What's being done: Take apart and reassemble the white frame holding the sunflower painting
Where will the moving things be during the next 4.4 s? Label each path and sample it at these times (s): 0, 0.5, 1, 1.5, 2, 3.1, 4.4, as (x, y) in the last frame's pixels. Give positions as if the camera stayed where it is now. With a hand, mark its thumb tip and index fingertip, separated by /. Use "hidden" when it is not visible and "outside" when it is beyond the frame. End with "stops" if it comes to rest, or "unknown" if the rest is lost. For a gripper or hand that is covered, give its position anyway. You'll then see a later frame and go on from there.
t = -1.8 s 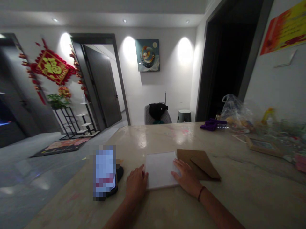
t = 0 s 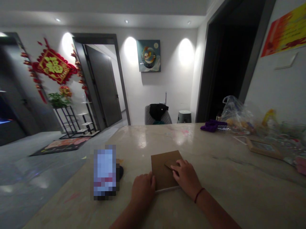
white picture frame: (169, 172) (168, 173) (169, 172) (167, 168) (166, 162) (162, 155) (170, 150)
brown backing board with stand: (169, 170) (168, 171) (169, 171) (167, 167) (166, 161) (162, 153) (167, 151)
left hand: (154, 177)/(154, 179) (155, 178)/(154, 178) (156, 179)/(155, 178) (160, 185)/(155, 171) (152, 175)/(151, 175) (146, 172)/(146, 159) (151, 166)/(155, 159)
right hand: (175, 171)/(170, 167) (173, 172)/(171, 165) (171, 172)/(171, 163) (173, 172)/(173, 167) (180, 174)/(180, 175) (188, 170)/(182, 157) (174, 165)/(171, 158)

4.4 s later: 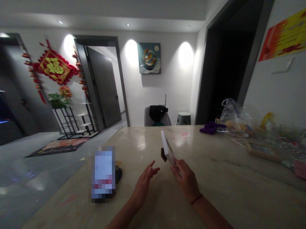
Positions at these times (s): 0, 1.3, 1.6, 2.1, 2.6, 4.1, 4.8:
white picture frame: (169, 152) (162, 163) (162, 163) (163, 160) (159, 159) (165, 161) (170, 170)
brown backing board with stand: (166, 153) hidden hidden hidden hidden (165, 160) (170, 169)
left hand: (150, 168)/(154, 161) (137, 162)/(141, 182) (146, 170)/(146, 172) (147, 174)/(146, 170) (156, 179)/(160, 177) (144, 163)/(150, 164) (158, 178)/(159, 184)
right hand: (173, 168)/(171, 160) (187, 157)/(182, 169) (178, 164)/(179, 173) (177, 167)/(177, 163) (173, 177)/(173, 167) (180, 162)/(179, 158) (186, 162)/(183, 159)

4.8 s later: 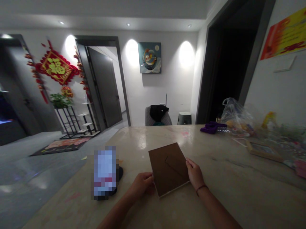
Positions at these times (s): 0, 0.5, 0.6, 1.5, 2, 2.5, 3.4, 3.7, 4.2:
white picture frame: (170, 169) (170, 169) (170, 169) (170, 171) (164, 165) (163, 164) (158, 165) stops
brown backing board with stand: (170, 168) (170, 168) (170, 168) (171, 169) (164, 163) (163, 162) (158, 163) stops
left hand: (159, 177)/(159, 183) (158, 177)/(160, 177) (158, 176)/(160, 177) (158, 176)/(156, 173) (159, 179)/(154, 170) (160, 179)/(155, 169) (159, 178)/(155, 168) (155, 172)/(154, 171) (158, 173)/(155, 174)
right hand: (186, 161)/(184, 158) (187, 161)/(184, 159) (187, 161)/(184, 160) (159, 183)/(164, 165) (164, 182)/(160, 169) (164, 182)/(163, 166) (162, 181)/(159, 167) (162, 181)/(159, 167) (165, 181)/(160, 169)

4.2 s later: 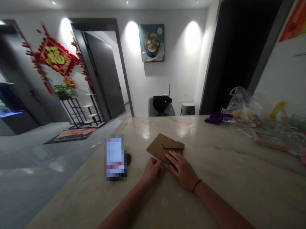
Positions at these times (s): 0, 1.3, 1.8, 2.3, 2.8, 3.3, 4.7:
white picture frame: (165, 151) (167, 157) (166, 156) (168, 158) (170, 158) (172, 161) (164, 156)
sunflower painting print: hidden (167, 156) (166, 155) (168, 157) (170, 156) (172, 159) (187, 141)
brown backing board with stand: (165, 149) (208, 146) (208, 153) stops
left hand: (164, 159)/(161, 160) (153, 155)/(155, 161) (152, 155)/(152, 153) (153, 156)/(151, 151) (156, 152)/(159, 150) (159, 154)/(162, 152) (150, 152)/(150, 150)
right hand: (170, 166)/(165, 155) (226, 144)/(224, 146) (210, 148)/(208, 145) (181, 158)/(180, 152) (171, 164)/(171, 153) (164, 177)/(165, 157) (203, 142)/(203, 144)

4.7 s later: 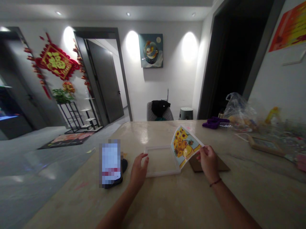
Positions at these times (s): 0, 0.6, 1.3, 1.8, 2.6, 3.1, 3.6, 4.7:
white picture frame: (162, 162) (162, 162) (162, 162) (166, 162) (167, 160) (171, 158) (166, 156) hidden
sunflower painting print: (185, 146) (170, 145) (172, 154) (172, 158) (167, 159) (170, 157) (164, 155) hidden
brown backing board with stand: (206, 158) (206, 158) (206, 158) (206, 158) (206, 158) (206, 158) (197, 157) (165, 154)
left hand: (147, 158)/(148, 155) (158, 160)/(159, 157) (146, 162)/(144, 157) (152, 169)/(150, 162) (159, 170)/(155, 161) (159, 171)/(155, 162) (153, 168)/(150, 161) (148, 157)/(152, 156)
right hand: (200, 147)/(201, 149) (188, 150)/(189, 152) (186, 154)/(185, 154) (186, 156)/(184, 157) (177, 160)/(176, 155) (187, 161)/(192, 157) (203, 158)/(212, 157) (178, 167)/(168, 161)

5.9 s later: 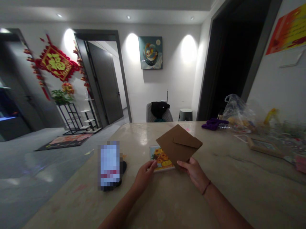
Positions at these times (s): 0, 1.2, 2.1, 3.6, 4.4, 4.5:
brown backing board with stand: (179, 146) (165, 175) (172, 157) (166, 161) stops
left hand: (157, 161)/(160, 163) (146, 157)/(148, 159) (151, 173)/(152, 165) (147, 173)/(153, 164) (153, 177)/(153, 164) (154, 177)/(153, 164)
right hand: (178, 162)/(179, 157) (180, 161)/(180, 164) (184, 157)/(183, 151) (177, 166)/(175, 158) (175, 171)/(178, 161) (175, 173)/(179, 161)

